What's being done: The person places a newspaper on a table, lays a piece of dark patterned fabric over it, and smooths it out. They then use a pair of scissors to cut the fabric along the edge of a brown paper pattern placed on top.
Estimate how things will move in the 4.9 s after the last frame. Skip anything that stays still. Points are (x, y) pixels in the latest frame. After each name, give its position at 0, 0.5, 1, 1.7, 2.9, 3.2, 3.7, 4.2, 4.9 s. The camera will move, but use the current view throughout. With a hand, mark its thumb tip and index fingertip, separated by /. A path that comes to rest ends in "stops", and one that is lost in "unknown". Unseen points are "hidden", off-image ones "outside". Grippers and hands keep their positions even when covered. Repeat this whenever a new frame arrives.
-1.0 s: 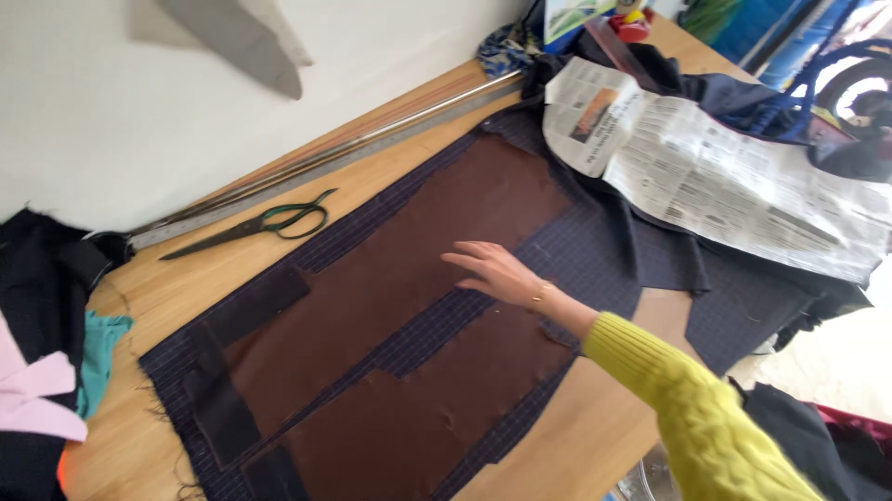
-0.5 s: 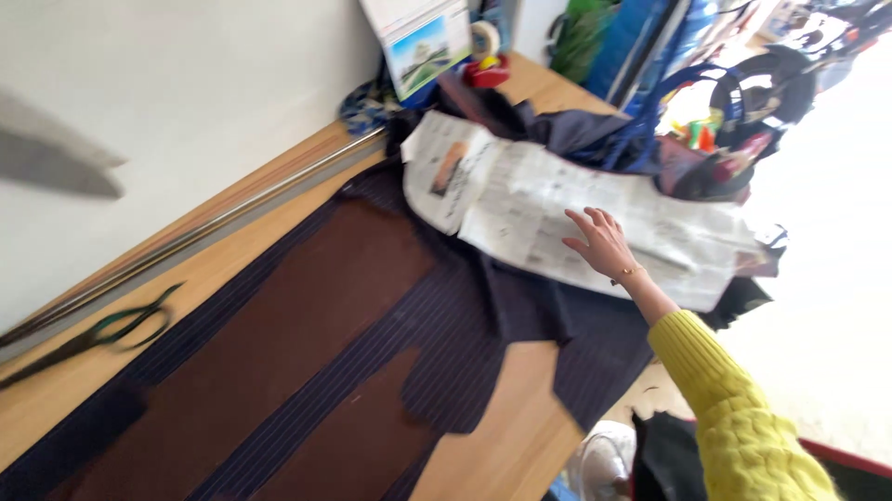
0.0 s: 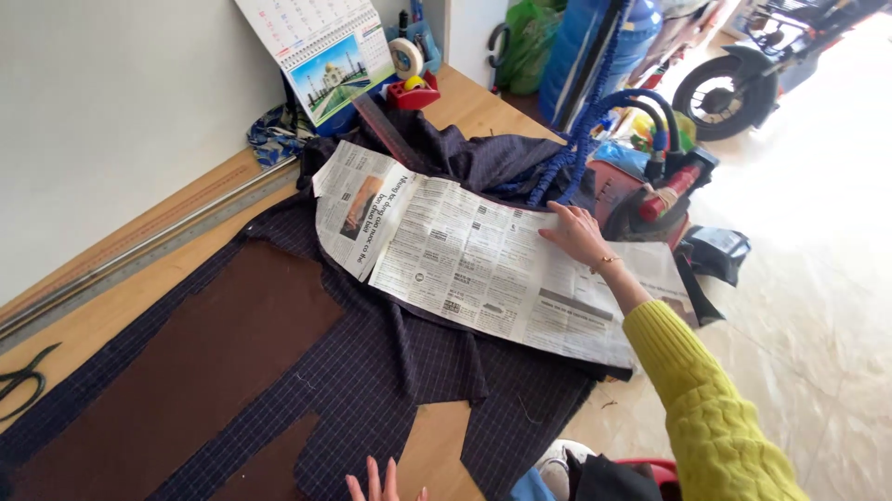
newspaper pattern with dark checked fabric piece: (495, 264) (492, 264) (488, 259) (488, 259) (488, 259) (499, 257) (508, 265) (486, 271) (474, 282)
left hand: (424, 483)/(390, 456) (420, 442)/(390, 420) (413, 383)/(384, 362) (427, 371)/(395, 349) (378, 332)/(353, 314) (341, 254)/(320, 241) (340, 215)/(342, 217) (317, 198)/(322, 202) (327, 197)/(327, 178)
right hand: (541, 232)/(549, 201) (503, 220)/(508, 204) (434, 162)/(437, 146) (419, 153)/(449, 122) (460, 185)/(467, 172) (552, 235)/(563, 208) (648, 308)/(696, 298) (637, 305)/(639, 308) (606, 318)/(615, 306)

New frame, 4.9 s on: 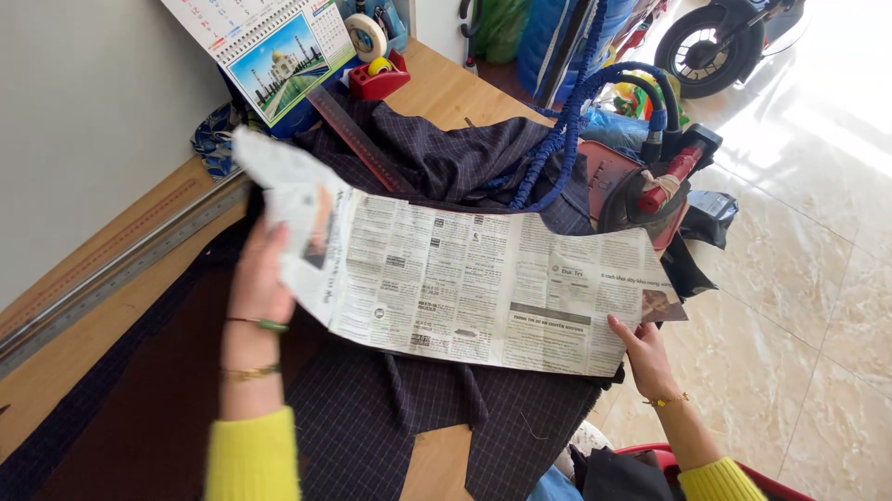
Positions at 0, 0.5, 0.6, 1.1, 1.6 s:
newspaper pattern with dark checked fabric piece: (467, 285) (529, 293) (528, 290) (538, 291) (557, 310)
left hand: (290, 225)/(288, 200) (571, 338)/(560, 290) (542, 315)/(532, 280) (440, 269)/(436, 271) (489, 322)/(496, 308)
right hand: (612, 319)/(620, 304) (610, 325)/(613, 321) (610, 324)/(614, 315) (614, 313)/(615, 300) (532, 196)/(536, 168)

